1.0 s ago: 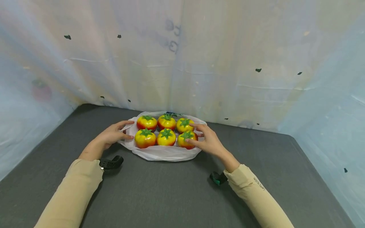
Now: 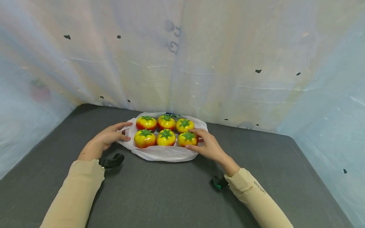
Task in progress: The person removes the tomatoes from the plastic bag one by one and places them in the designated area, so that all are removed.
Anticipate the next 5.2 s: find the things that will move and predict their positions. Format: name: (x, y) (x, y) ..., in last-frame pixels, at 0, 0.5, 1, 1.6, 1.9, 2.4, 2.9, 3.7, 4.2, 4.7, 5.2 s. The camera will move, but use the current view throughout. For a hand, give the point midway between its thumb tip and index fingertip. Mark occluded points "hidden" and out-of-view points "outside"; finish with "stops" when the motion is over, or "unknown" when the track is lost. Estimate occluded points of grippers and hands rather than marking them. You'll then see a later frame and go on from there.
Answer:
yellow-red tomato: (188, 139) (190, 135) (199, 128) (210, 123) (214, 123) (218, 124) (218, 128) stops
right hand: (185, 140) (189, 135) (199, 127) (209, 123) (213, 122) (216, 123) (217, 126) (219, 125) (218, 121) (208, 118) (197, 118)

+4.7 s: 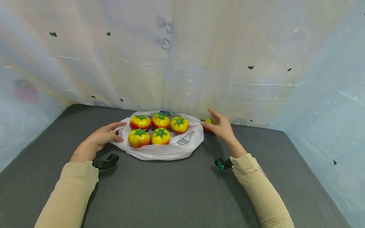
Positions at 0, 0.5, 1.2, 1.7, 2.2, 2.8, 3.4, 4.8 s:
yellow-red tomato: (180, 125) (180, 125) (180, 125) (179, 125) (179, 125) (183, 122) (189, 123) (212, 122)
right hand: (203, 116) (192, 116) (179, 121) (176, 125) (177, 125) (180, 123) (186, 123) (209, 123)

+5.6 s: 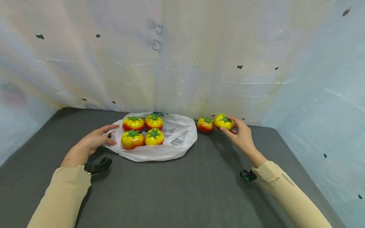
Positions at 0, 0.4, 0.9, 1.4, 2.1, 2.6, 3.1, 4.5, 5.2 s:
right hand: (222, 123) (223, 124) (224, 126) (225, 124) (226, 118) (217, 115) (205, 116) (174, 122) (160, 131)

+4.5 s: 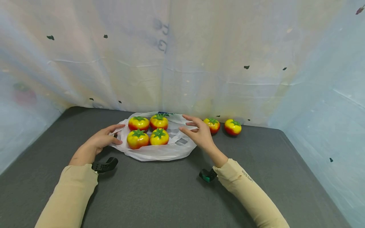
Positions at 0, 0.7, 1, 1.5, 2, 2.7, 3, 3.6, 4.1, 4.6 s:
yellow-red tomato: (159, 137) (159, 137) (159, 137) (159, 138) (159, 137) (167, 133) (171, 132) (182, 130) (194, 128) (204, 129)
right hand: (179, 122) (165, 131) (160, 134) (155, 138) (154, 137) (164, 132) (168, 131) (180, 129) (192, 128) (203, 129)

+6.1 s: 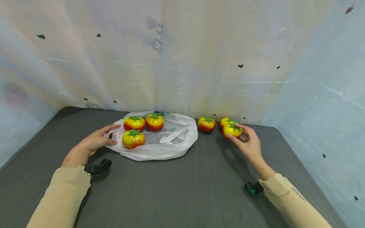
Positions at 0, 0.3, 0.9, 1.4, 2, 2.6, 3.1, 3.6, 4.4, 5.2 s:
yellow-red tomato: (232, 130) (237, 130) (244, 125) (248, 125) (246, 128) stops
right hand: (231, 131) (235, 130) (242, 125) (246, 123) (246, 124) (246, 124) (249, 123) (253, 118) (236, 113) (219, 112)

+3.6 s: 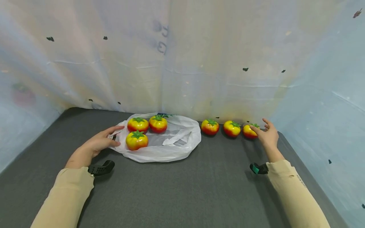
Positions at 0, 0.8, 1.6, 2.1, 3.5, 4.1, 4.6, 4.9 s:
right hand: (257, 122) (240, 116) (222, 115) (210, 115) (173, 115) (161, 119) (155, 120) (154, 121)

